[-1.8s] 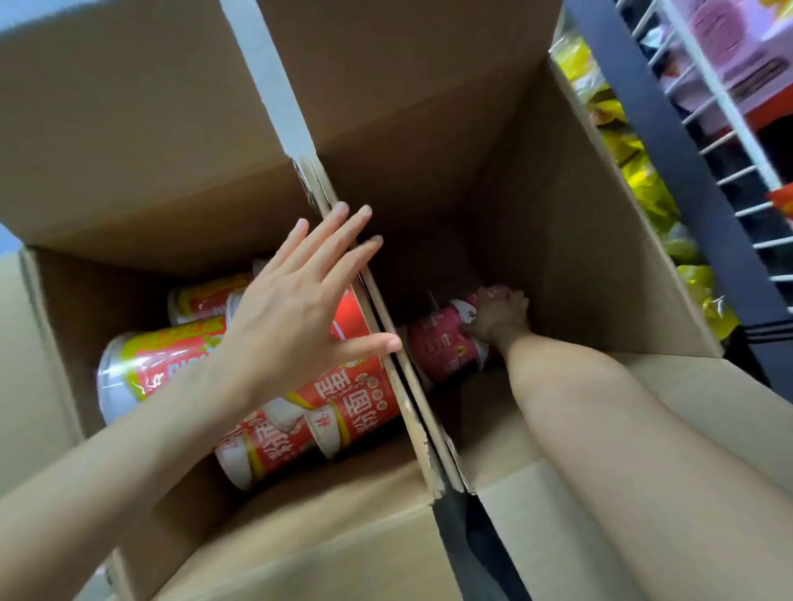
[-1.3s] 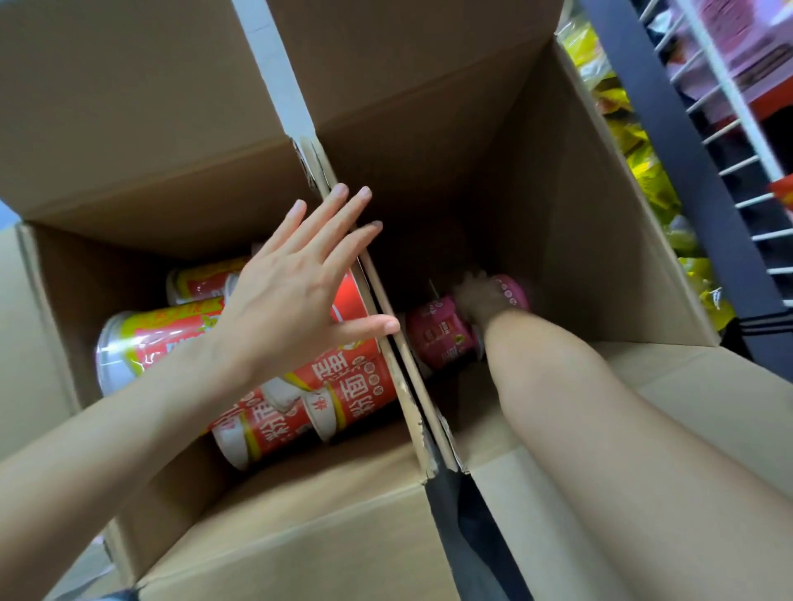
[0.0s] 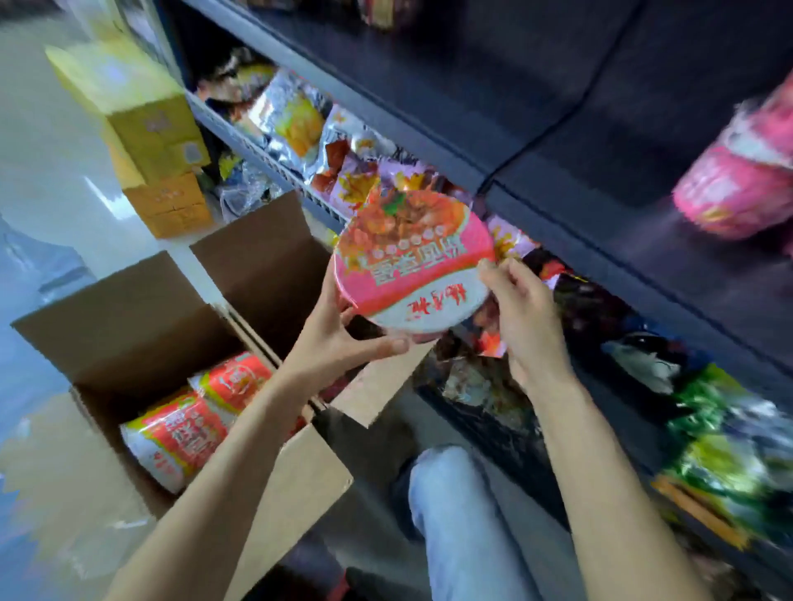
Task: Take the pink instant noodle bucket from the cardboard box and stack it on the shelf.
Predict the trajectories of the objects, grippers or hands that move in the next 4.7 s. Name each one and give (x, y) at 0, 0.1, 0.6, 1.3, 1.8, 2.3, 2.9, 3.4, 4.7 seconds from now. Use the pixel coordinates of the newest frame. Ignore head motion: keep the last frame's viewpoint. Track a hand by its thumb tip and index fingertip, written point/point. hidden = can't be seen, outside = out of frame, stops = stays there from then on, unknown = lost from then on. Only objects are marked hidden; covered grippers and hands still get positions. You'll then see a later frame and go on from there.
pink instant noodle bucket: (415, 264) (498, 222) (725, 217) (683, 223) stops
pink instant noodle bucket: (328, 386) (328, 386) (328, 386) (328, 386) (328, 386) (331, 398) (322, 305) (500, 282) outside
left hand: (415, 343)/(365, 252) (510, 326)/(448, 203) outside/(722, 166) (404, 278)/(405, 269) (291, 346)/(263, 315) (288, 352)/(259, 315) (304, 344)/(254, 307) (505, 353)/(370, 200) (783, 182)/(714, 101)
right hand: (482, 261)/(487, 291) (600, 229)/(590, 261) outside (469, 288)/(458, 284) (307, 359)/(311, 343) (319, 386)/(317, 372) (328, 297)/(348, 284) (504, 369)/(540, 275) outside

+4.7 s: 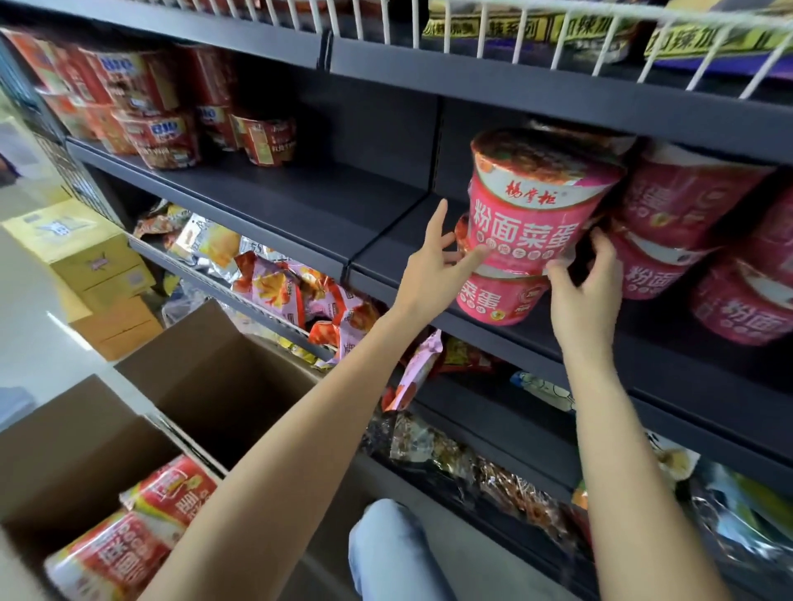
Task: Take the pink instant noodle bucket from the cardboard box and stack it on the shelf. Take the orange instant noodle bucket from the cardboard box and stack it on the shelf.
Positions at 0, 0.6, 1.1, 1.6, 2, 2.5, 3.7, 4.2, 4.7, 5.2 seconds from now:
orange instant noodle bucket: (174, 492) (174, 492) (170, 497) (164, 494) (149, 449) (174, 444) (216, 357) (374, 215) (408, 214) (409, 188)
orange instant noodle bucket: (109, 558) (109, 558) (119, 546) (132, 550) (134, 544) (131, 531) (76, 417) (207, 284) (285, 259) (320, 219)
left hand: (488, 245)/(443, 199) (134, 499)/(130, 471) (114, 559)/(79, 516) (129, 582)/(96, 515) (126, 567)/(70, 530) (152, 519)/(155, 496) (14, 454)/(48, 442) (149, 303)/(175, 299) (250, 263)/(250, 268) (270, 206)/(298, 228)
right hand: (556, 256)/(587, 227) (244, 457)/(227, 448) (169, 507)/(122, 473) (172, 515)/(112, 478) (135, 500)/(158, 409) (145, 484)/(196, 405) (183, 409)/(255, 324) (335, 241)/(425, 189) (378, 249)/(382, 233) (306, 274)/(369, 202)

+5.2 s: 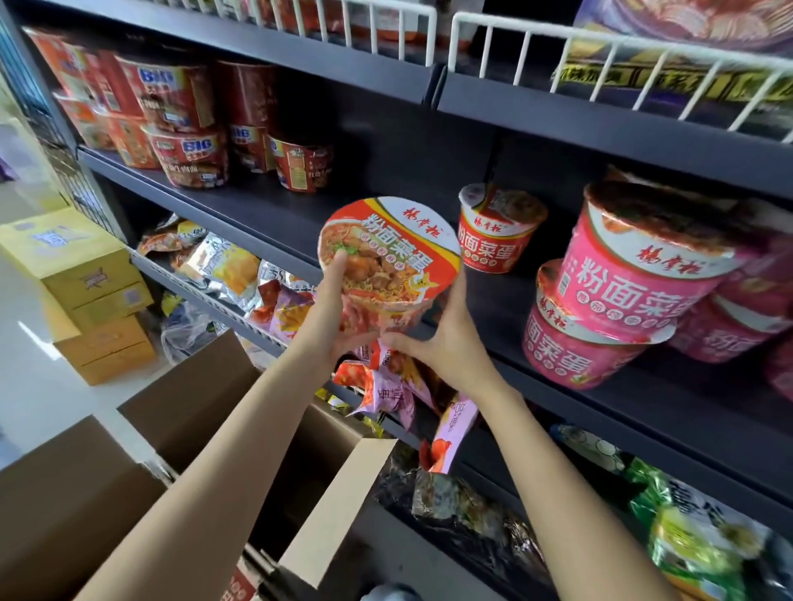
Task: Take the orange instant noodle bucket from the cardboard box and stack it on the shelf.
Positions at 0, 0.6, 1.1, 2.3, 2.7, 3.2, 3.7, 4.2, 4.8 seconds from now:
orange instant noodle bucket: (389, 264) (495, 185) (513, 184) hidden hidden hidden hidden (510, 180) (510, 180)
orange instant noodle bucket: hidden hidden hidden outside outside outside (112, 550) (333, 240) (394, 205)
left hand: (345, 250)/(363, 272) (469, 217)/(454, 182) (414, 240)/(427, 220) outside outside outside (21, 572)/(64, 554) (261, 215)/(300, 240) (354, 245)/(357, 226)
right hand: (382, 330)/(449, 250) (490, 199)/(537, 169) (468, 236)/(478, 205) outside/(190, 575) outside/(173, 596) outside/(152, 600) (154, 490)/(171, 467) (317, 278)/(386, 213) (374, 277)/(383, 252)

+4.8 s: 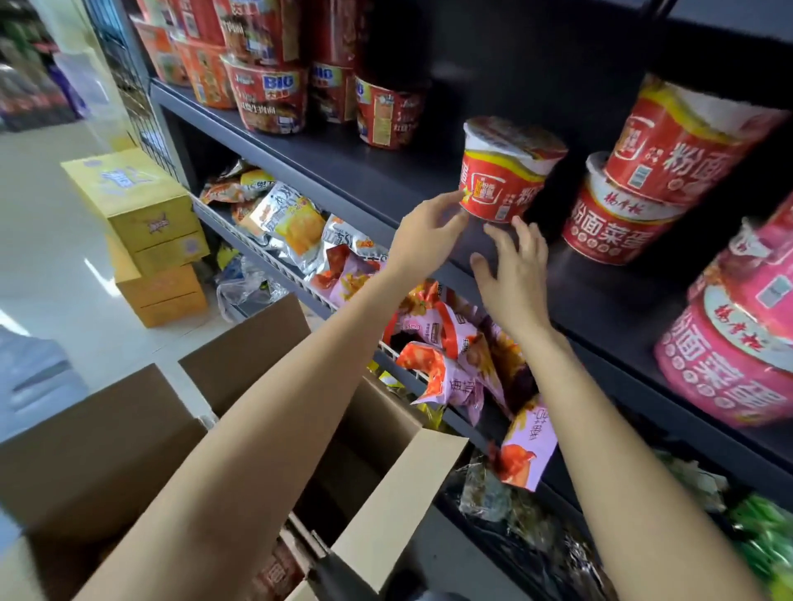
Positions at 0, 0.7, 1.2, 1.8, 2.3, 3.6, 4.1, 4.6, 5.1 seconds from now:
orange instant noodle bucket: (216, 503) (216, 503) (211, 510) (213, 509) (180, 518) (469, 163) (539, 97) (547, 98) (547, 98)
left hand: (463, 213)/(465, 190) (85, 595)/(23, 580) outside/(32, 575) outside/(30, 575) (66, 596)/(23, 574) (458, 207)/(403, 146) (502, 146)/(486, 83) (426, 220)/(435, 185) (98, 581)/(61, 555)
right hand: (478, 254)/(489, 225) (167, 564)/(181, 517) (227, 542)/(174, 489) (235, 534)/(172, 494) (202, 549)/(140, 495) (465, 205)/(536, 148) (521, 149)/(577, 100) (480, 208)/(486, 177) (188, 552)/(181, 532)

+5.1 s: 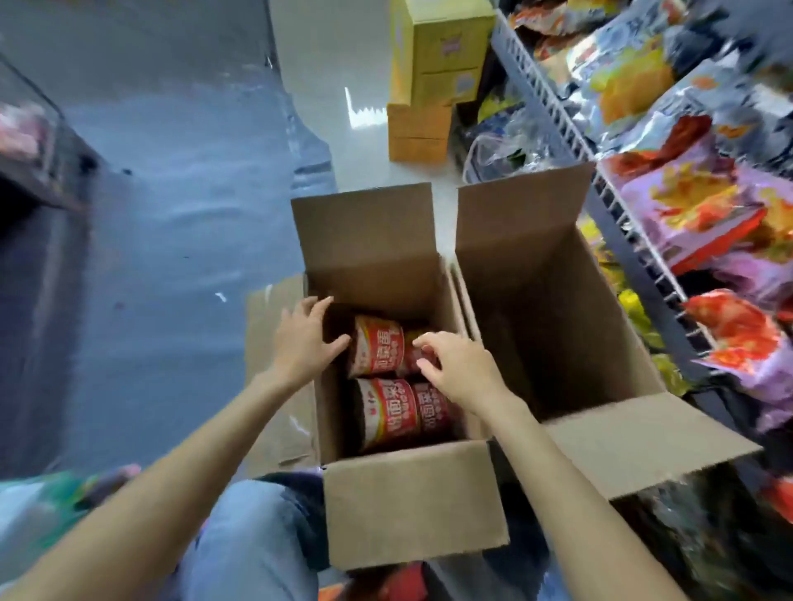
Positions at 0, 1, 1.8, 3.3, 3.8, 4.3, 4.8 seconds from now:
orange instant noodle bucket: (388, 411) (380, 351) outside hidden hidden outside outside
orange instant noodle bucket: (377, 347) hidden hidden (368, 357) (379, 332) (743, 303) hidden
left hand: (346, 334)/(328, 301) (320, 325)/(308, 306) outside (312, 344)/(306, 307) (336, 335)/(300, 299) (762, 465)/(613, 233) unknown
right hand: (416, 357)/(412, 338) (379, 347)/(418, 320) unknown

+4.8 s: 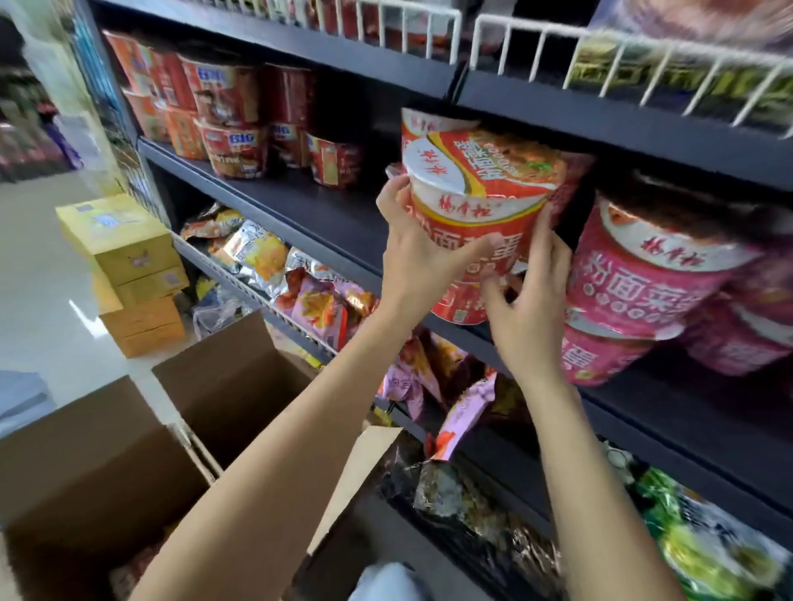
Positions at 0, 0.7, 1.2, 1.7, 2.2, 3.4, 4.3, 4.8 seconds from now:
orange instant noodle bucket: (481, 201) (502, 199) stops
orange instant noodle bucket: (205, 528) (205, 528) (205, 528) (200, 526) (210, 525) (180, 521) (241, 346) (383, 234)
left hand: (496, 236)/(418, 181) (452, 263)/(439, 220) (78, 492)/(82, 473) (29, 570)/(8, 572) (27, 567)/(19, 570) (34, 561)/(18, 567) (215, 348)/(202, 327) (351, 220)/(340, 219)
right hand: (489, 268)/(552, 207) (479, 286)/(498, 241) (183, 480)/(170, 477) (164, 535)/(166, 514) (165, 541)/(172, 536) (145, 531)/(143, 510) (284, 384)/(317, 324) (393, 265)/(430, 229)

